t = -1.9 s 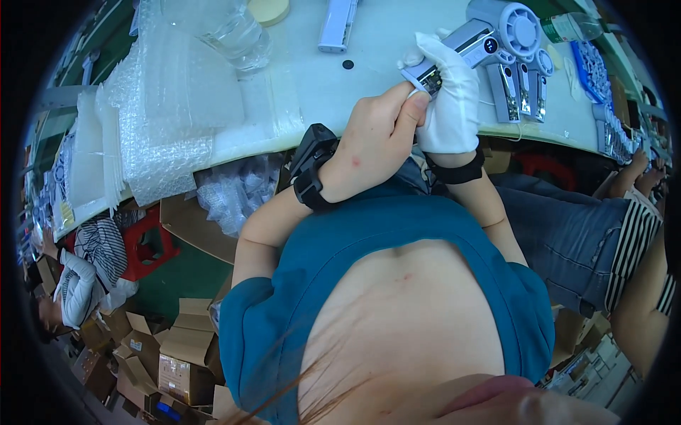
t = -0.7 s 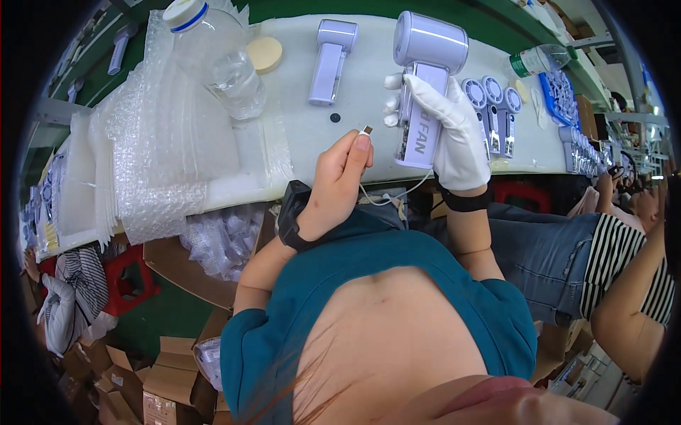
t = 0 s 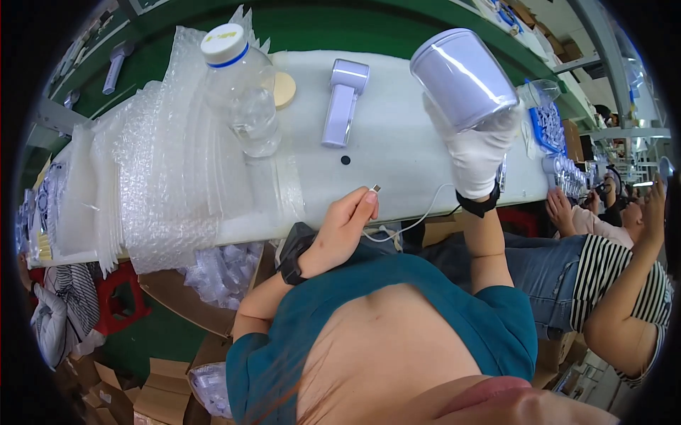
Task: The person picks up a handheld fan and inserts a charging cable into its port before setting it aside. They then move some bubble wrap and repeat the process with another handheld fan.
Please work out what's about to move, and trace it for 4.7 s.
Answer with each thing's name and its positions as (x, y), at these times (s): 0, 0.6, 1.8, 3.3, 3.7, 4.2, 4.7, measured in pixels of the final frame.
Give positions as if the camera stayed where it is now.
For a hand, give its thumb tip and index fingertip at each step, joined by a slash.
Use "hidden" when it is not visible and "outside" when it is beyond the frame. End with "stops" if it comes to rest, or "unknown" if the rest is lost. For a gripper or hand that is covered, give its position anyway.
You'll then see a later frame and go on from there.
lavender handheld fan: (464, 85) (451, 62) hidden hidden hidden hidden hidden
lavender handheld fan: (474, 181) (474, 181) (457, 140) (442, 137) (447, 136) (502, 118) (426, 155)
white charging cable: (375, 191) (372, 191) (384, 206) (413, 192) (407, 186) (425, 233) (378, 199)
left hand: (373, 195)/(370, 217) (372, 195)/(370, 218) (380, 209)/(374, 229) (413, 200)/(398, 206) (410, 192)/(395, 196) (423, 233)/(409, 230) (373, 205)/(372, 224)
right hand: (454, 95)/(471, 70) (435, 53)/(429, 41) (454, 164)/(467, 155) (427, 144)/(420, 139) (429, 140)/(421, 133) (508, 106)/(498, 98) (463, 141)/(412, 143)

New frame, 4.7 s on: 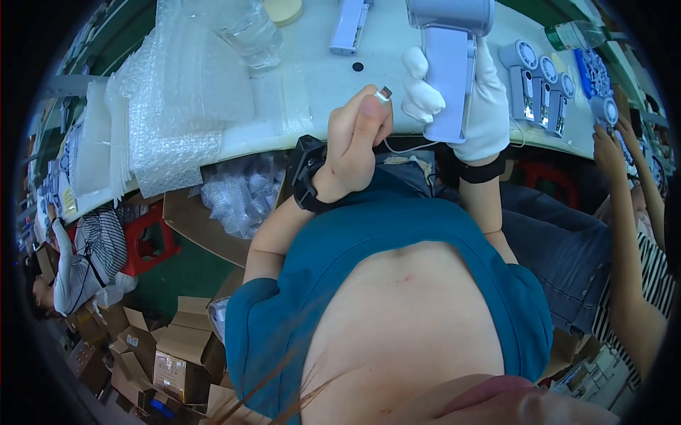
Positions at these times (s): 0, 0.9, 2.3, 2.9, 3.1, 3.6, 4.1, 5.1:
lavender handheld fan: (449, 62) (426, 25) hidden hidden hidden hidden hidden hidden
lavender handheld fan: (520, 81) (520, 81) (516, 72) (470, 72) (472, 80) (452, 79) (440, 74) (447, 76)
white charging cable: (382, 97) (379, 92) (431, 134) (409, 95) (420, 100) (430, 118) (425, 111) (419, 109)
left hand: (373, 99)/(379, 130) (369, 87)/(371, 125) (424, 130)/(410, 158) (435, 111)/(418, 125) (446, 123)/(429, 128) (425, 119)/(412, 136) (428, 117)/(409, 131) (422, 117)/(407, 131)
right hand: (488, 41)/(421, 36) (429, 13)/(406, 12) (509, 85)/(516, 85) (492, 76)/(452, 34) (492, 68)/(451, 41) (458, 51)/(432, 49) (442, 44)/(426, 49) (448, 49)/(437, 50)

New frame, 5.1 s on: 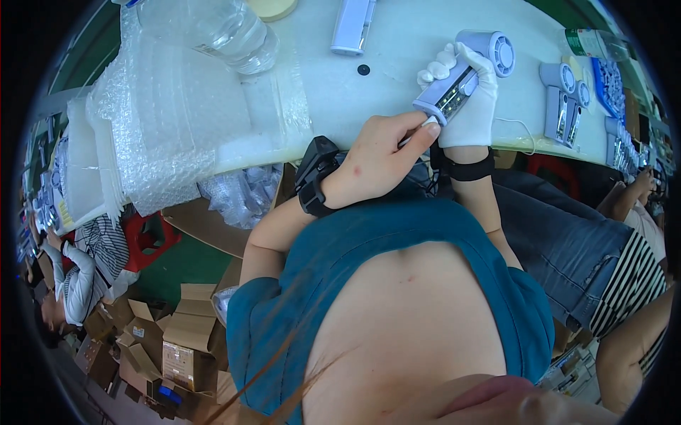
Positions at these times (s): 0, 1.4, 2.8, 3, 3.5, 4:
lavender handheld fan: (461, 78) (463, 76) (452, 70) (451, 70) (448, 70) hidden
right hand: (466, 52)/(453, 52) (463, 55)/(451, 48) (448, 56)/(434, 57) stops

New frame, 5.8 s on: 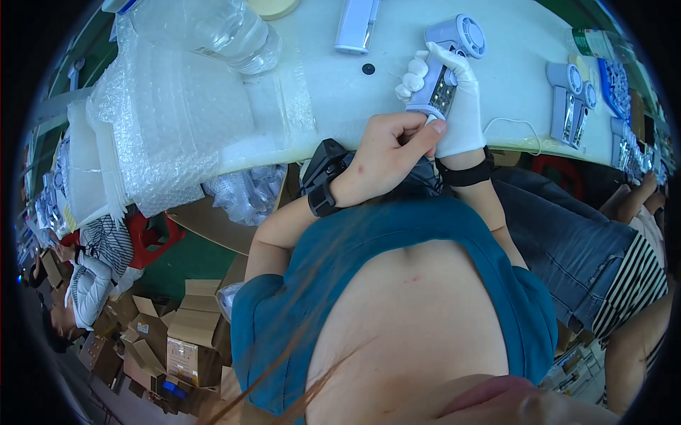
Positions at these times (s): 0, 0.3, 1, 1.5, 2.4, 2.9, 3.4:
lavender handheld fan: (443, 68) (444, 67) (570, 83) (559, 103) (507, 91) (502, 87) (496, 77)
white charging cable: (431, 120) (431, 120) (415, 109) (425, 118) (449, 150) (436, 144) (426, 131)
left hand: (440, 127)/(426, 154) (442, 126)/(427, 153) (421, 113)/(408, 145) (429, 125)/(416, 155) (454, 162)/(430, 175) (447, 151)/(424, 171) (439, 136)/(422, 157)
right hand: (439, 50)/(422, 55) (439, 49)/(424, 55) (605, 93)/(554, 42) (598, 90)/(537, 68) (489, 72)/(482, 54) (454, 83)/(470, 55) (441, 74)/(462, 56)

